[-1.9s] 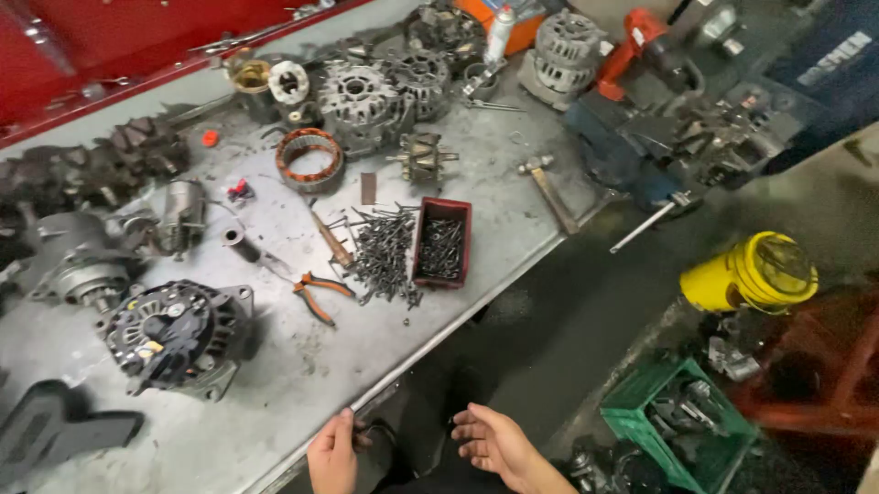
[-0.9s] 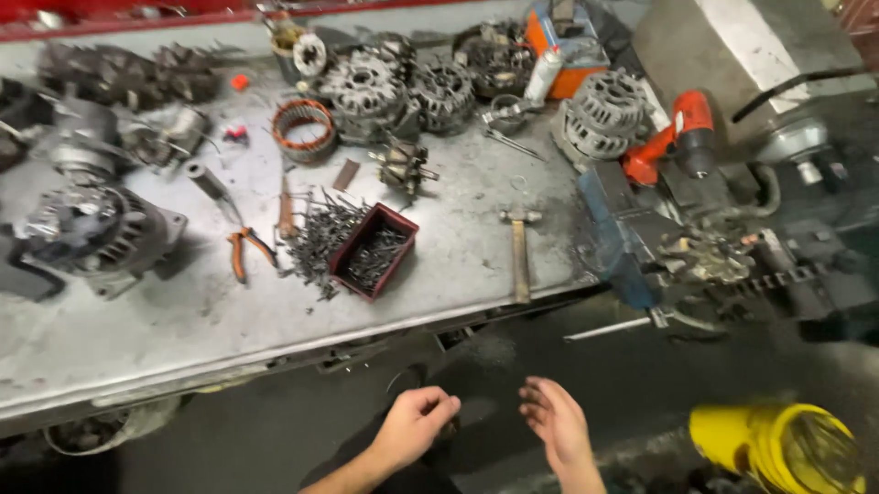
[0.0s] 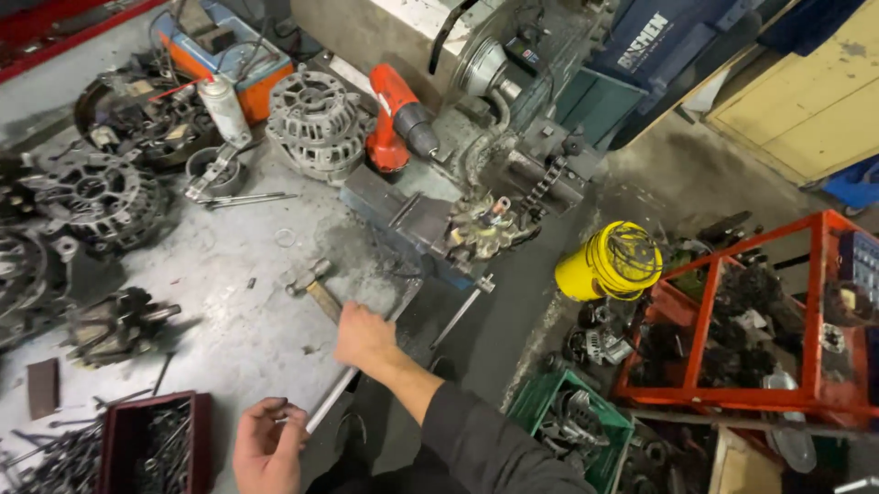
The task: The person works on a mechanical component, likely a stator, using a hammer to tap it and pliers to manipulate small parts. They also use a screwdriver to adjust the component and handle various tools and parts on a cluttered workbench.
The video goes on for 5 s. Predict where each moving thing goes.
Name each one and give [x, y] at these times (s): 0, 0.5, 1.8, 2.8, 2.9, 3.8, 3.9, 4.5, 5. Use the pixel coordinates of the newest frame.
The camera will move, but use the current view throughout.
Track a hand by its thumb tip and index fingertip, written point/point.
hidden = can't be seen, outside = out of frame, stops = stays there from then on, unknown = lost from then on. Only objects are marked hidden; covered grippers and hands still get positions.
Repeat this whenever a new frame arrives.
ball-peen hammer with wooden handle: [327, 302] [495, 390] [517, 276] [519, 288] [525, 297] [532, 191] [519, 177] [528, 171] [532, 178]
left hand: [295, 416]/[280, 403] [401, 283]/[377, 264] [459, 229]/[451, 214] [464, 213]/[449, 202] [467, 207]/[451, 189] [511, 248]/[448, 182] [507, 246]/[450, 184] [496, 252]/[446, 188] [496, 253]/[447, 188]
right hand: [349, 336]/[356, 311] [510, 397]/[509, 389] [538, 286]/[537, 285] [539, 296]/[540, 296] [542, 302]/[544, 302] [602, 193]/[602, 202] [596, 184]/[591, 184] [582, 205]/[593, 213] [570, 209]/[583, 217]

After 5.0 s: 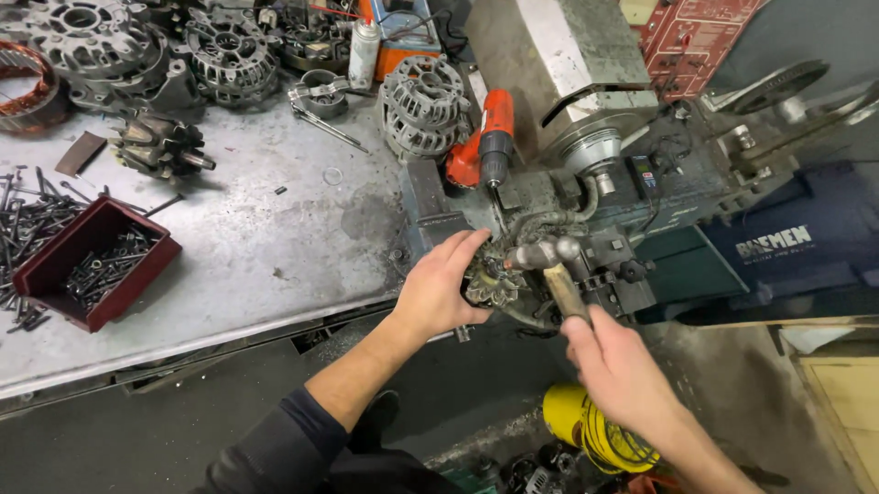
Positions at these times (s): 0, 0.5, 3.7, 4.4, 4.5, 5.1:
ball-peen hammer with wooden handle: [564, 292] [599, 288] hidden hidden [283, 323] [333, 366]
long-nose pliers with orange and black handles: hidden hidden outside outside outside [350, 263]
left hand: [486, 315]/[485, 229] [485, 319]/[486, 232] outside outside outside [307, 286]/[316, 271]
right hand: [576, 321]/[584, 338] [597, 329]/[593, 348] unknown

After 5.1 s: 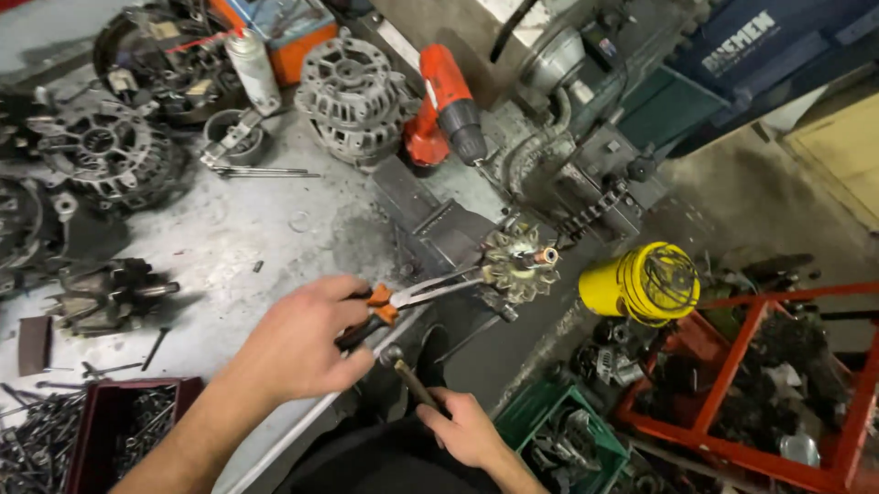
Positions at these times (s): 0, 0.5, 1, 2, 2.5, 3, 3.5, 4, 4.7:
ball-peen hammer with wooden handle: [413, 384] [420, 382] [423, 381] [439, 382] [439, 385] [440, 385] [443, 383] [447, 401] [448, 395]
long-nose pliers with orange and black handles: [386, 303] [416, 291] [430, 271] [440, 270] [438, 268] [443, 268] [448, 259] [349, 275] [351, 324]
left hand: [359, 355]/[357, 332] [395, 325]/[395, 299] [406, 304]/[400, 287] [424, 301]/[415, 282] [430, 308]/[409, 297] [431, 311]/[414, 291] [408, 293]/[404, 274] [309, 324]/[321, 293] [316, 373]/[324, 343]
right hand: [419, 408]/[418, 407] [430, 405]/[434, 411] [431, 405]/[437, 415] [447, 406]/[443, 414] [447, 410]/[445, 421] [447, 407]/[446, 418] [450, 407]/[448, 417] [457, 437]/[455, 431] [461, 429]/[458, 422]

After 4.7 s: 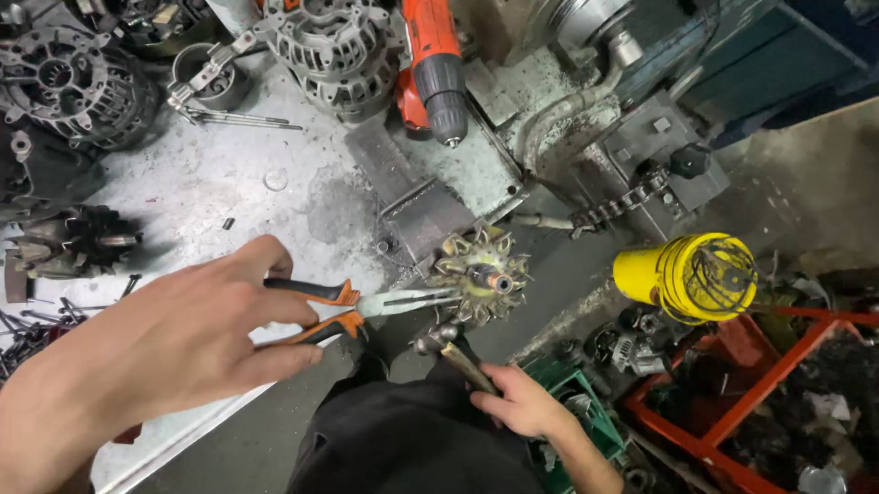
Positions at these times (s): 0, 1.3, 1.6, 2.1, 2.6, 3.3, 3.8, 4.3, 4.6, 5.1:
ball-peen hammer with wooden handle: [464, 366] [464, 365] [488, 382] [599, 375] [687, 334] [679, 296] [696, 385] [603, 342] [650, 323] [633, 330]
long-nose pliers with orange and black handles: [353, 309] [387, 290] [388, 286] [391, 286] [391, 285] [393, 287] [397, 288] [401, 284] [400, 284] [381, 251]
left hand: [310, 364]/[324, 326] [342, 343]/[345, 314] [338, 334]/[324, 320] [335, 339]/[328, 315] [338, 333]/[340, 310] [340, 335]/[343, 313] [342, 337]/[340, 316] [345, 337]/[344, 308] [344, 337]/[350, 306] [307, 331]/[283, 302]
right hand: [474, 402]/[472, 393] [472, 401]/[471, 393] [500, 416]/[505, 408] [603, 415]/[582, 395] [666, 377]/[649, 347] [662, 360]/[662, 342] [637, 397]/[633, 355] [599, 372]/[602, 366] [628, 366]/[629, 357] [620, 372]/[615, 361]

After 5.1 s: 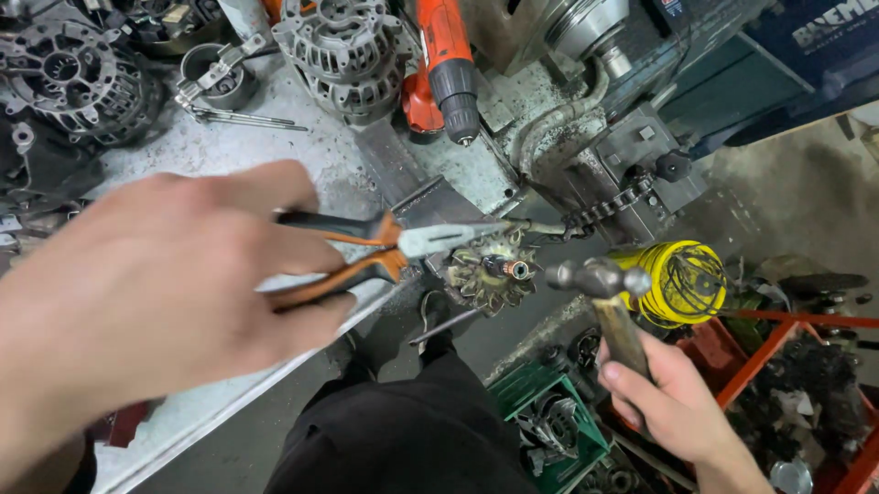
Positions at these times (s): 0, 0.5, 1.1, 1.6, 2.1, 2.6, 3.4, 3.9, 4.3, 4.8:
ball-peen hammer with wooden handle: [621, 333] [642, 369] [590, 232] [494, 180] [482, 169] stops
long-nose pliers with orange and black handles: [394, 246] [274, 263] [280, 281] [283, 304] [295, 294] [670, 106] [613, 171] [585, 159] [579, 152] [460, 206]
left hand: [322, 319]/[297, 292] [284, 302]/[283, 308] [293, 297]/[282, 305] [303, 321]/[297, 329] [332, 313]/[326, 306] [650, 201]/[632, 156] [513, 297]/[451, 219] [514, 281]/[448, 222] [524, 294]/[474, 233] [430, 354]/[357, 284]
right hand: [609, 374]/[603, 364] [616, 394]/[613, 377] [582, 258]/[583, 257] [499, 199]/[503, 175] [523, 181]/[524, 153] [653, 153]/[616, 110] [651, 183]/[581, 173] [584, 181]/[558, 140] [587, 175]/[559, 138] [482, 239]/[427, 199]

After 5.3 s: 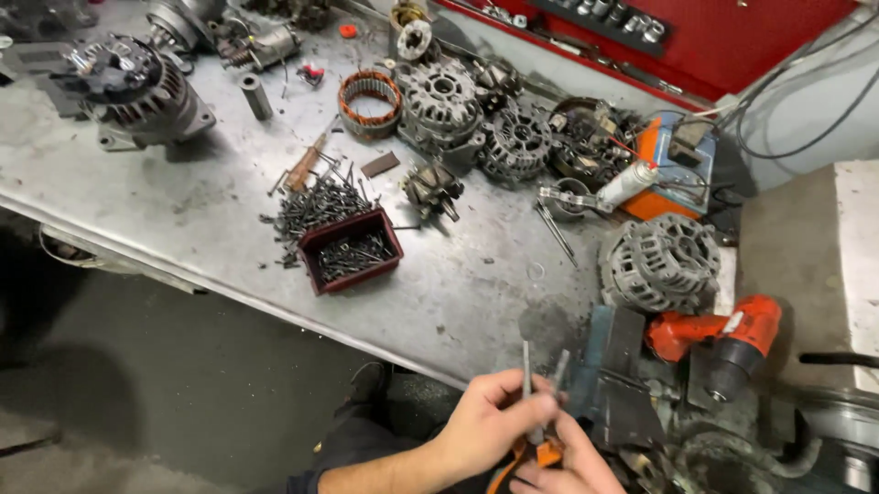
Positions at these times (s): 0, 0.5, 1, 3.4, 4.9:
long-nose pliers with orange and black handles: [540, 442] outside outside hidden hidden
left hand: [548, 406]/[558, 403] outside/[623, 482] outside/[732, 456] unknown
right hand: [535, 467]/[530, 402] outside/[621, 485] outside outside unknown

